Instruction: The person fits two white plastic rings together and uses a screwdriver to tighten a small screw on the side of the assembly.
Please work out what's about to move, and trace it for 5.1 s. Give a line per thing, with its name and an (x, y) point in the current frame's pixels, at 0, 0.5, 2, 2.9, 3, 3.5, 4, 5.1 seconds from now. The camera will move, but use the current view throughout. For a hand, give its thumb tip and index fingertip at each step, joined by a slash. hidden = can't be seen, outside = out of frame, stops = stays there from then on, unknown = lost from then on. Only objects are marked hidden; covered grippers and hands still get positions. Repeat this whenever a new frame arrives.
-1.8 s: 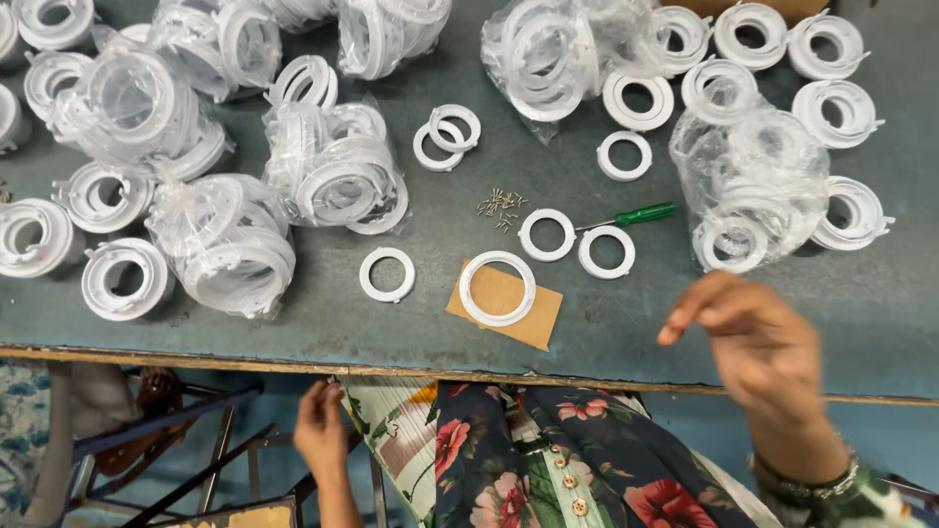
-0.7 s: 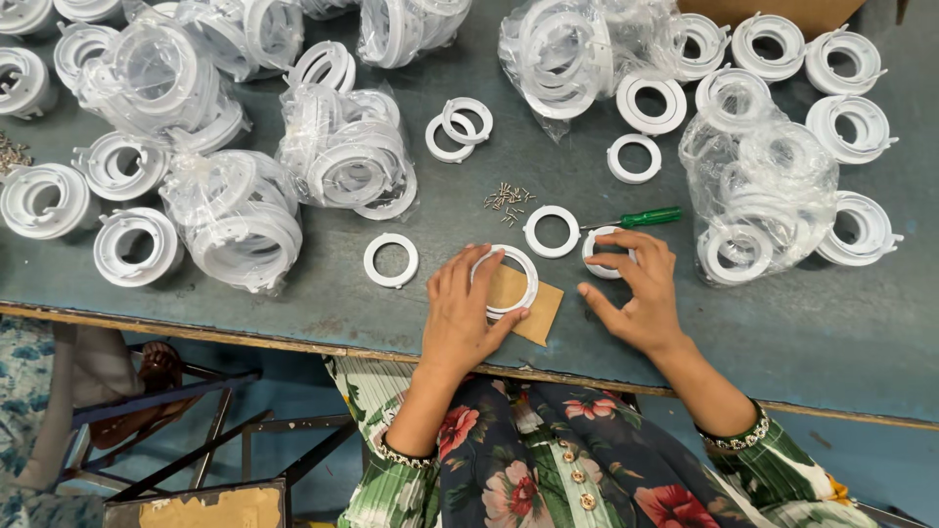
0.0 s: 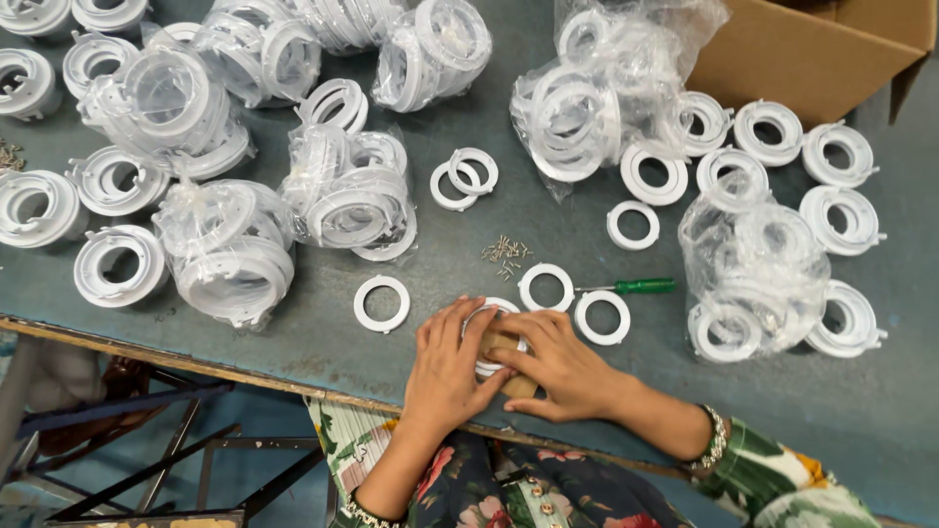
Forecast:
small white plastic ring: (602, 317) (602, 317) (602, 317) (588, 331) (558, 339) (514, 364) (469, 336) (488, 361)
left hand: (508, 368)/(491, 306) (505, 366)/(494, 303) (492, 376)/(487, 306) (488, 380)/(474, 335) (517, 406)/(490, 343) (533, 387)/(516, 338) (428, 331)/(490, 301) (452, 336)/(508, 331)
right hand: (507, 409)/(490, 350) (510, 402)/(498, 355) (539, 388)/(552, 320) (586, 355)/(600, 290) (570, 364)/(568, 297) (543, 349)/(504, 332) (552, 363)/(547, 313) (484, 426)/(477, 335)

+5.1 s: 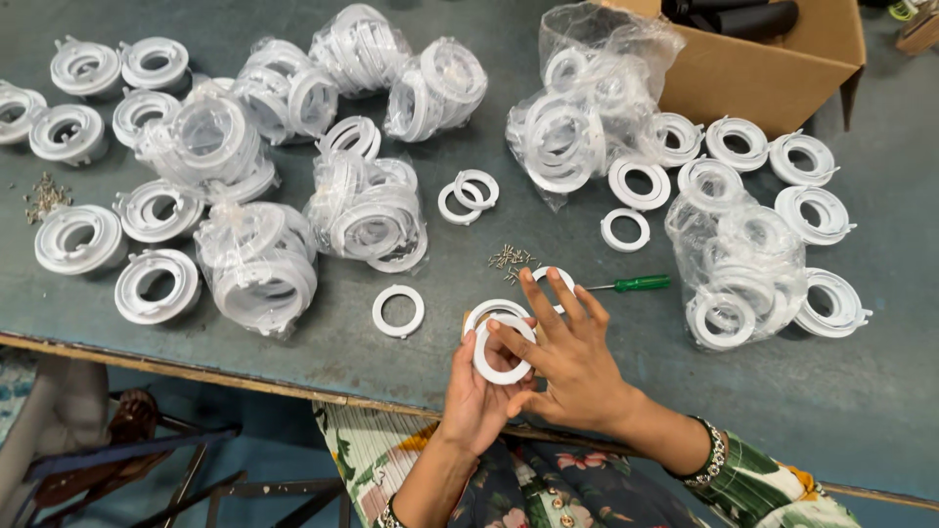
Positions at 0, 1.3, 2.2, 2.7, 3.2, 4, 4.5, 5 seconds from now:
small white plastic ring: (503, 349) (472, 337) (487, 355) (479, 351) (449, 341) (448, 343) (468, 341) (461, 330)
left hand: (467, 329)/(519, 320) (432, 321)/(491, 308) (452, 339)/(502, 328) (444, 341)/(489, 320) (411, 329)/(465, 306) (450, 356)/(448, 313) (478, 348)/(463, 308) (469, 340)/(453, 298)
right hand: (504, 403)/(491, 320) (511, 442)/(501, 352) (504, 426)/(501, 333) (488, 435)/(482, 330) (501, 495)/(475, 406) (506, 390)/(506, 309) (504, 387)/(507, 306) (507, 378)/(510, 299)

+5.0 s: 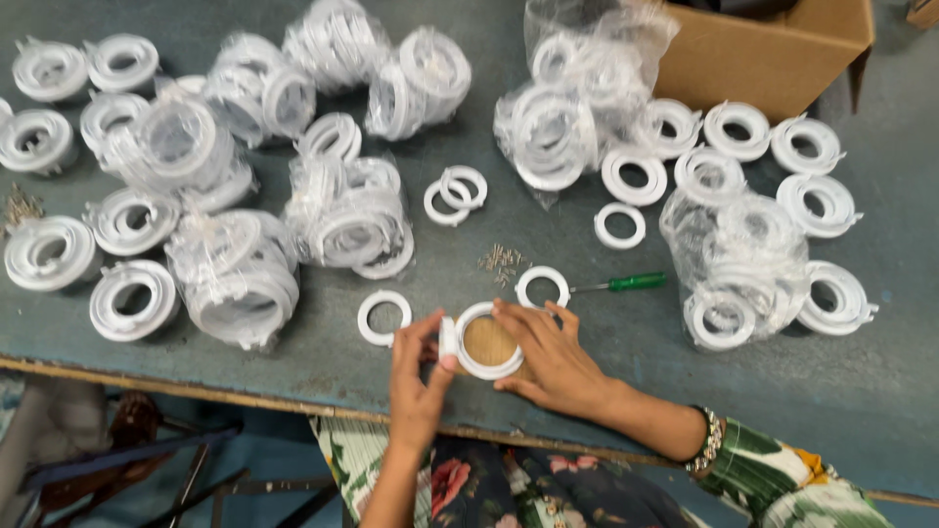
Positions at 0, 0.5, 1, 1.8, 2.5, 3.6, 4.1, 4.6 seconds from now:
small white plastic ring: (448, 345) (456, 358) (487, 349) (491, 350) (490, 352) (488, 354) stops
left hand: (455, 355)/(439, 312) (476, 382)/(439, 321) (511, 377)/(483, 311) (510, 379)/(485, 320) (501, 374)/(484, 321) (510, 370)/(502, 358) (504, 373)/(496, 367) (512, 389)/(504, 362)
right hand: (497, 391)/(497, 311) (500, 385)/(499, 304) (509, 385)/(505, 296) (509, 397)/(508, 298) (507, 402)/(507, 303) (514, 393)/(509, 318) stops

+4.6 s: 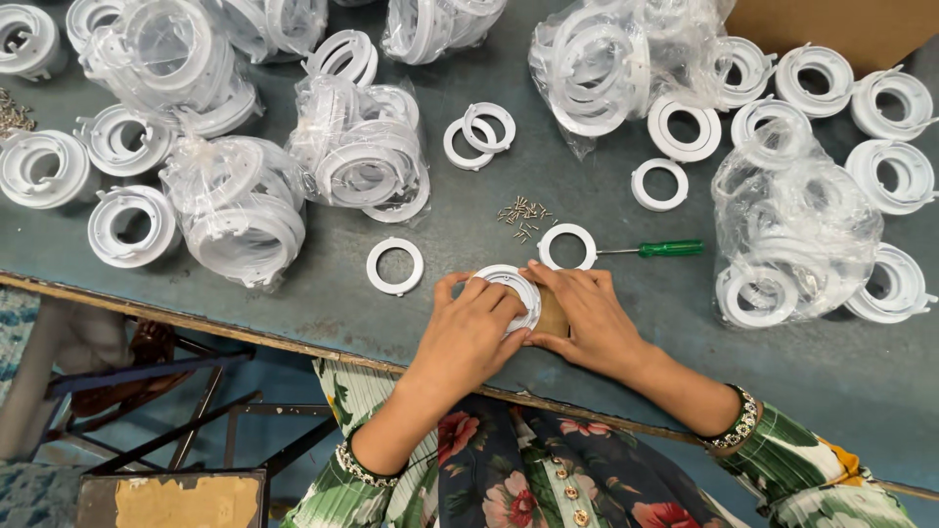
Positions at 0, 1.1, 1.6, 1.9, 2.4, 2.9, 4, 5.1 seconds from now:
green-handled screwdriver: (651, 249) (651, 249) (651, 249) (651, 249) (651, 249) (651, 249) (665, 242) (595, 316)
small metal screw: hidden hidden hidden hidden hidden hidden (499, 289) (525, 301)
left hand: (525, 336)/(519, 308) (485, 313)/(481, 292) (482, 313)/(478, 293) (478, 314)/(474, 294) (456, 290)/(451, 269) (492, 229)/(485, 220) (488, 289)/(493, 281) (511, 302)/(519, 296)

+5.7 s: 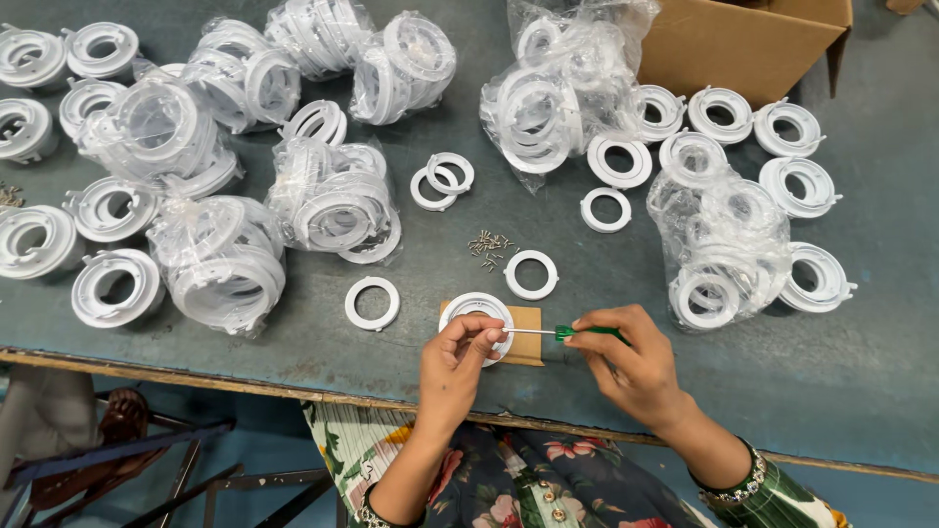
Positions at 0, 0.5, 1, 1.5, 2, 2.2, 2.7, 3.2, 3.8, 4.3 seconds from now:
green-handled screwdriver: (568, 333) (562, 341) (559, 341) (555, 348) (578, 329) (583, 327) (573, 320) (567, 318) stops
small metal screw: (505, 330) (504, 333) (501, 337) (499, 344) (525, 323) (531, 326) (521, 327) (521, 329) (522, 330) (528, 333)
left hand: (494, 330)/(500, 325) (494, 332)/(499, 329) (495, 338)/(487, 317) (493, 341)/(481, 322) (491, 343)/(471, 314) (506, 350)/(490, 328) stops
right hand: (580, 344)/(573, 338) (566, 351)/(569, 333) (564, 353)/(566, 336) (563, 357)/(564, 336) (585, 341)/(583, 319) (588, 341)/(587, 320) (579, 338)/(578, 320) (577, 338)/(576, 320) stops

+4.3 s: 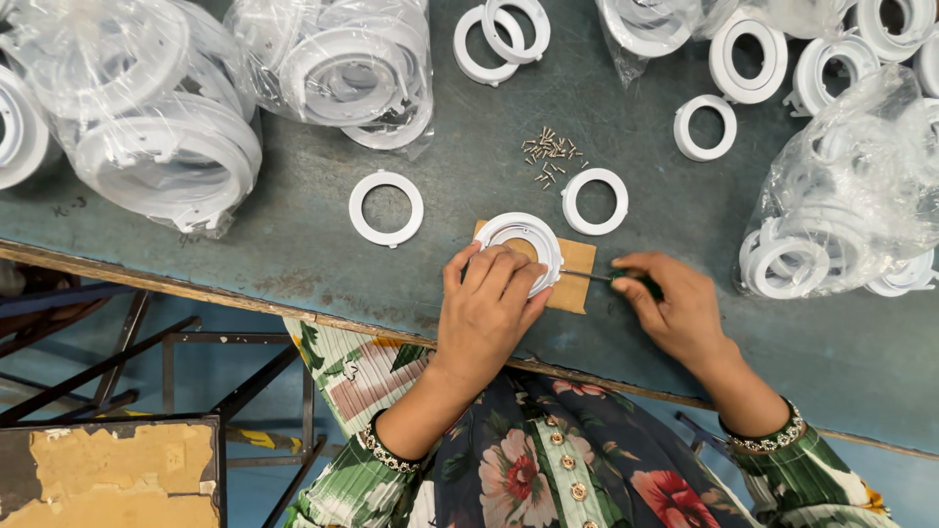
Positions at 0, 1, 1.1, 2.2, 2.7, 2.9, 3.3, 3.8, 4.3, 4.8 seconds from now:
large white plastic ring: (516, 257) (518, 262) (518, 263) (526, 266) (519, 271) (522, 268) (529, 277) stops
small white plastic ring: (516, 257) (518, 262) (518, 263) (526, 266) (517, 270) (520, 268) (529, 277) stops
green-handled screwdriver: (624, 282) (624, 276) (623, 279) (635, 277) (631, 276) (631, 274) (633, 279) (638, 279) (662, 278) (663, 296)
left hand: (546, 290)/(542, 268) (544, 293)/(540, 271) (544, 293)/(540, 271) (560, 297)/(539, 270) (471, 294)/(485, 285) (485, 286)/(492, 268) (536, 279)/(530, 250) (533, 183)/(530, 173) (591, 301)/(593, 287) (588, 293)/(589, 282)
right hand: (611, 288)/(626, 266) (607, 288)/(624, 268) (604, 285)/(618, 267) (622, 281)/(634, 264) (617, 283)/(630, 267) (617, 283)/(631, 267) (619, 288)/(630, 271) (624, 289)/(636, 268) (653, 290)/(671, 273) (653, 305)/(667, 288)

